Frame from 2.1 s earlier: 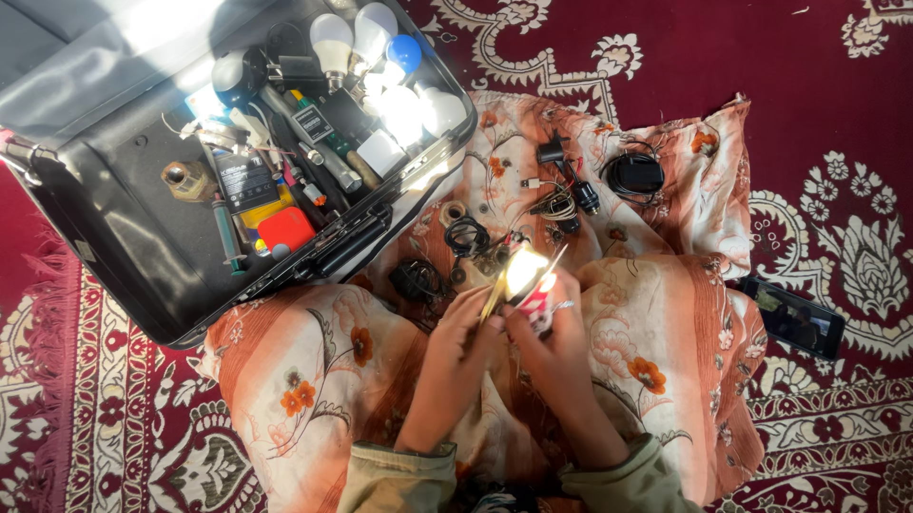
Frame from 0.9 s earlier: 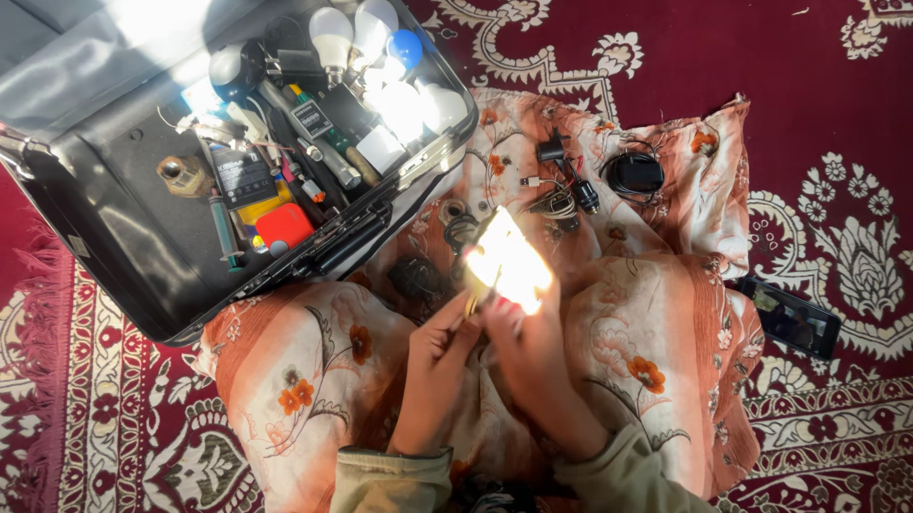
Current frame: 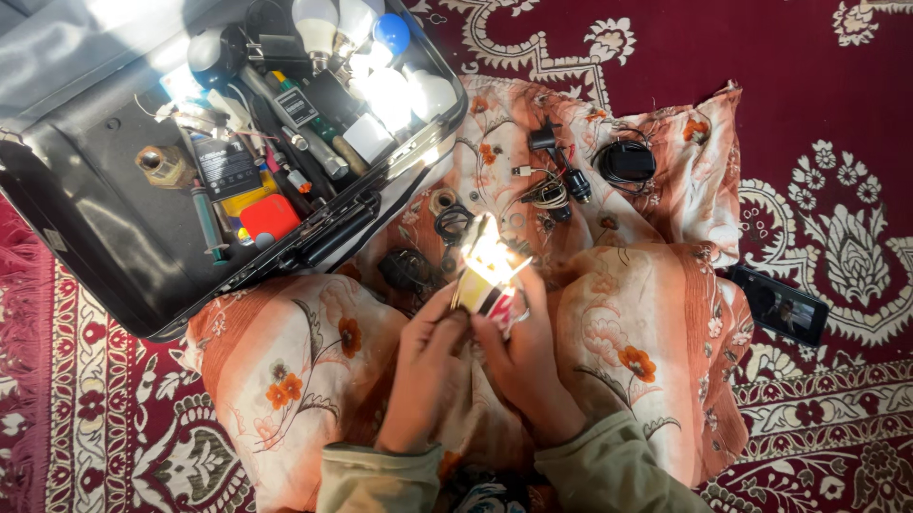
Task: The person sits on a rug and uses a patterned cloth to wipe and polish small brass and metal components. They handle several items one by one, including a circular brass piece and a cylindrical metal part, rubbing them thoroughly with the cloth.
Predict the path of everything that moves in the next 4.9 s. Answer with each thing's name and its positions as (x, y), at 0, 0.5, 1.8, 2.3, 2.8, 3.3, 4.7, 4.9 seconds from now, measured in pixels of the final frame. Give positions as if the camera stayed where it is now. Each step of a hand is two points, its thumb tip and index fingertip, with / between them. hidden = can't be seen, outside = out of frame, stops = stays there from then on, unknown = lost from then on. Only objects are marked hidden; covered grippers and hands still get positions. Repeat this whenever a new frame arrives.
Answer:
round perforated brass piece: (474, 259) (483, 274) (472, 277) (465, 267) (468, 274) (473, 276) (501, 269) (487, 270)
red, white and yellow patterned cloth: (494, 281) (507, 270) (525, 275) (535, 291) (515, 270) (510, 262) (542, 271) (524, 274)
left hand: (461, 312)/(475, 278) (470, 316)/(483, 286) (424, 289)/(446, 257) (416, 288)/(435, 243) (427, 292)/(443, 254) (444, 293)/(460, 255) (506, 323)/(510, 282) (473, 301)/(488, 264)
right hand: (481, 313)/(503, 260) (503, 284)/(505, 260) (531, 294)/(522, 256) (541, 309)/(534, 273) (513, 292)/(521, 258) (512, 294)/(519, 254) (536, 287)/(531, 260) (504, 309)/(521, 263)

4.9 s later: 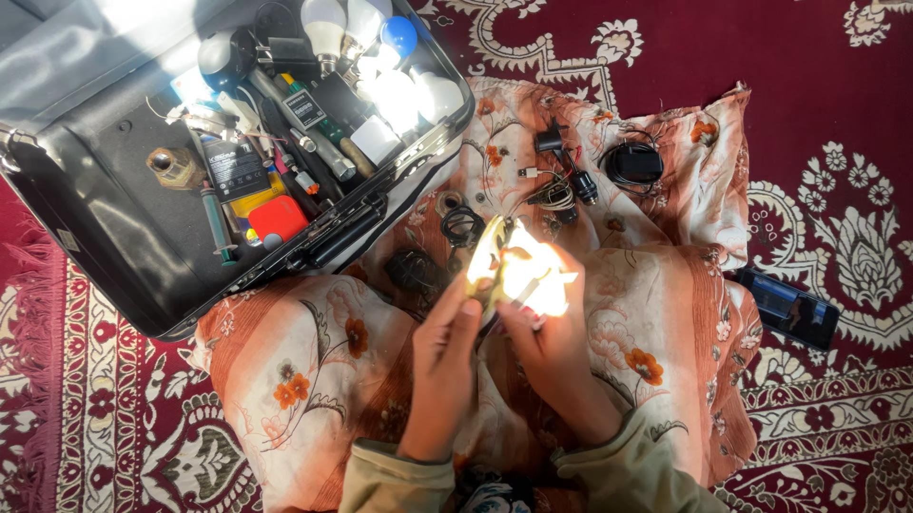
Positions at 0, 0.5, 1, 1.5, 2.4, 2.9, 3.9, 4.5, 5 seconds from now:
round perforated brass piece: (488, 266) (491, 268) (473, 261) (488, 264) (451, 255) (464, 261) (457, 256) (446, 249) (486, 272)
red, white and yellow patterned cloth: (525, 271) (527, 277) (552, 271) (527, 286) (506, 288) (550, 273) (535, 273) (474, 347) (514, 245)
left hand: (473, 298)/(488, 260) (480, 304)/(488, 265) (435, 287)/(451, 246) (467, 304)/(478, 268) (409, 280)/(421, 237) (409, 284)/(428, 239) (405, 280)/(424, 237) (402, 277)/(415, 229) (467, 301)/(487, 275)
right hand: (505, 306)/(522, 259) (508, 305)/(506, 278) (555, 282)/(556, 244) (529, 299)/(532, 245) (501, 329)/(493, 286) (546, 289)/(563, 241) (532, 287)/(535, 247) (477, 379)/(459, 337) (504, 279)/(507, 233)

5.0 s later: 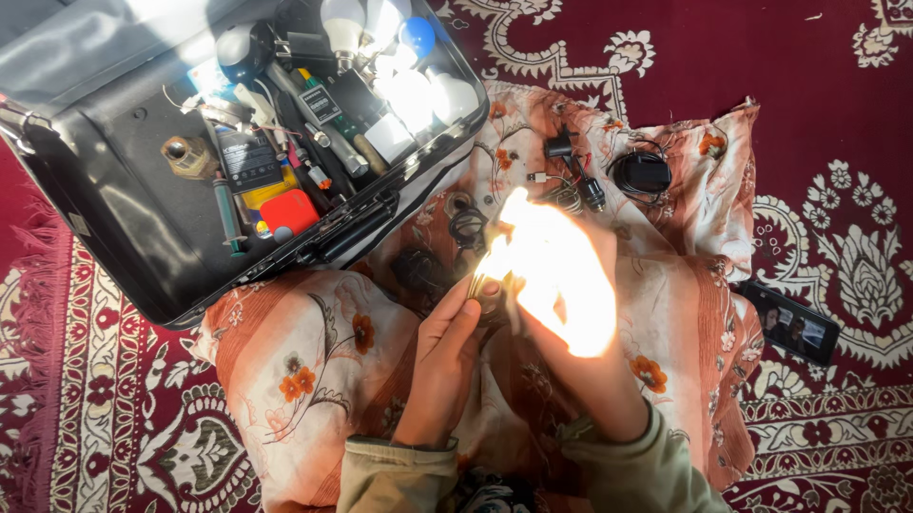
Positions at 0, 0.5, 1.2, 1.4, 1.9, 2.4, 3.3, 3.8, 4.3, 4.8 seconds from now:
round perforated brass piece: (492, 274) (484, 268) (502, 274) (498, 270) (490, 276) (483, 250) (494, 264) (507, 263) (475, 281) (498, 303)
red, white and yellow patterned cloth: (524, 247) (502, 240) (541, 250) (556, 262) (513, 230) (480, 294) (558, 330) (537, 302) (615, 292) (521, 254)
left hand: (473, 302)/(493, 277) (467, 311)/(485, 281) (467, 304)/(491, 282) (446, 295)/(471, 258) (474, 297)/(494, 265) (441, 286)/(461, 243) (436, 281)/(457, 236) (459, 284)/(487, 247) (450, 295)/(475, 269) (478, 294)/(493, 257)
right hand: (513, 280)/(518, 234) (499, 277)/(508, 233) (552, 254)/(554, 214) (559, 265)/(545, 237) (524, 281)/(530, 241) (487, 336)/(467, 300) (571, 318)/(563, 305) (528, 326)/(531, 304) (613, 302)/(627, 262) (530, 311)/(531, 282)

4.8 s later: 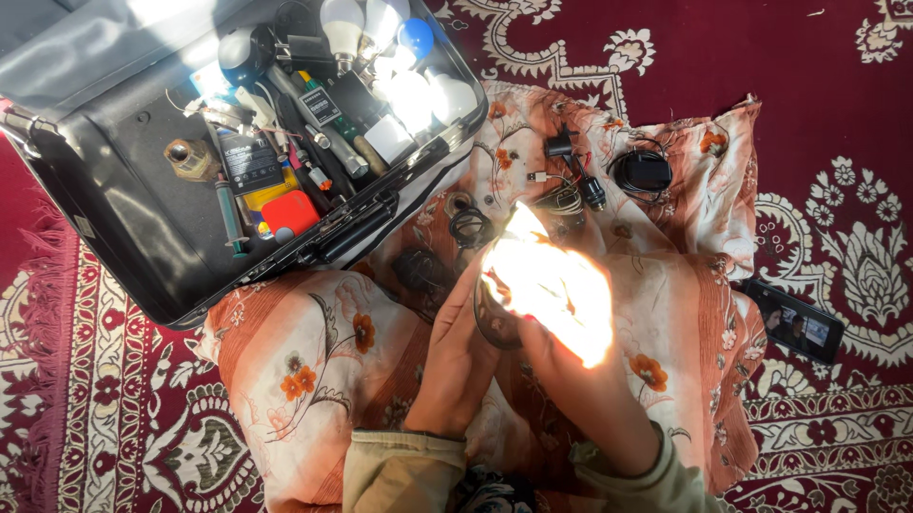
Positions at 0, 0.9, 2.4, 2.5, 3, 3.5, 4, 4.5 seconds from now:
round perforated brass piece: (498, 302) (495, 276) (497, 287) (495, 285) (503, 285) (507, 289) (500, 287) (494, 285)
red, white and yellow patterned cloth: (519, 254) (514, 343) (522, 316) (523, 324) (521, 295) (511, 321) (527, 283) (522, 351)
left hand: (477, 293)/(493, 257) (458, 285)/(469, 247) (462, 293)/(474, 260) (457, 291)/(467, 258) (482, 295)/(488, 260) (469, 296)/(484, 263) (466, 290)/(483, 258) (458, 288)/(471, 255)
right hand: (529, 310)/(530, 281) (517, 346)/(517, 313) (528, 325)/(526, 304) (523, 338)/(513, 307) (525, 309)/(530, 259) (538, 349)/(514, 313) (540, 316)/(538, 284) (533, 337)/(518, 311)

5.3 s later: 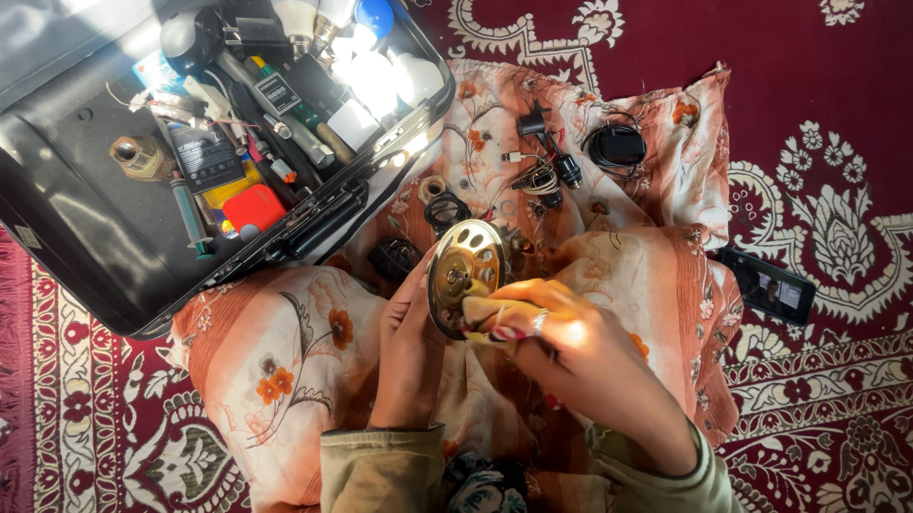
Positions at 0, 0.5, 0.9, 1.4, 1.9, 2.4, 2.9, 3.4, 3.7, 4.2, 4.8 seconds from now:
red, white and yellow patterned cloth: (494, 325) (492, 279) (485, 339) (479, 316) (500, 296) (493, 271) (501, 314) (480, 325) (487, 308) (493, 238) (499, 315)
right hand: (516, 340)/(494, 311) (495, 294)/(495, 269) (491, 339)/(481, 310) (486, 331)/(480, 304) (520, 320)/(507, 284) (508, 299)/(496, 262) (523, 308)/(508, 268) (500, 334)/(486, 319) (525, 322)/(497, 293) (502, 299)/(501, 272) (510, 325)/(507, 315)

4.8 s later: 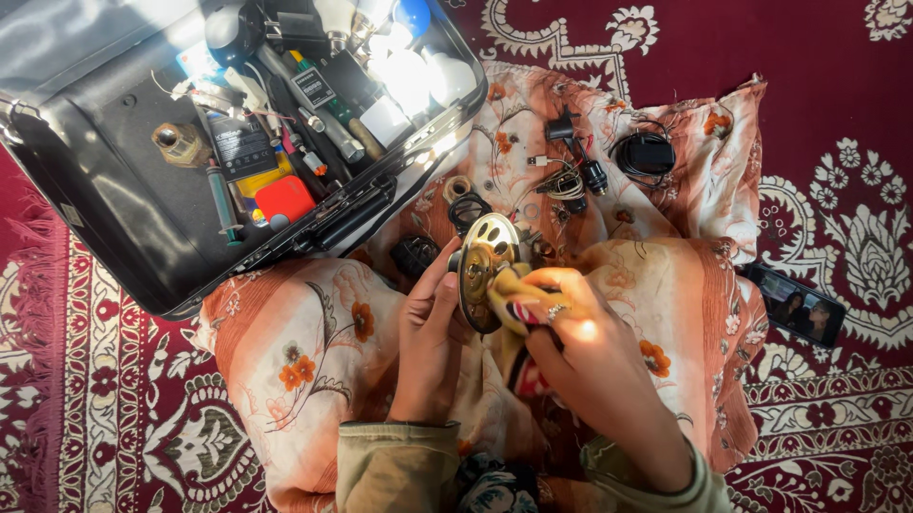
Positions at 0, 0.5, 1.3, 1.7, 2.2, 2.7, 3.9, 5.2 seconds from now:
red, white and yellow patterned cloth: (522, 316) (506, 324) (507, 293) (526, 294) (507, 299) (516, 285) (534, 315) (544, 271)
left hand: (449, 274)/(462, 241) (460, 279)/(473, 246) (468, 281)/(472, 245) (465, 285)/(469, 251) (450, 281)/(460, 253) (459, 284)/(468, 256) (456, 280)/(462, 260) (458, 287)/(477, 268)
right hand: (532, 327)/(530, 316) (527, 332)/(505, 300) (509, 305)/(510, 275) (534, 290)/(526, 271) (518, 331)/(512, 317) (524, 308)/(521, 279) (512, 324)/(519, 290) (557, 275)/(533, 245)

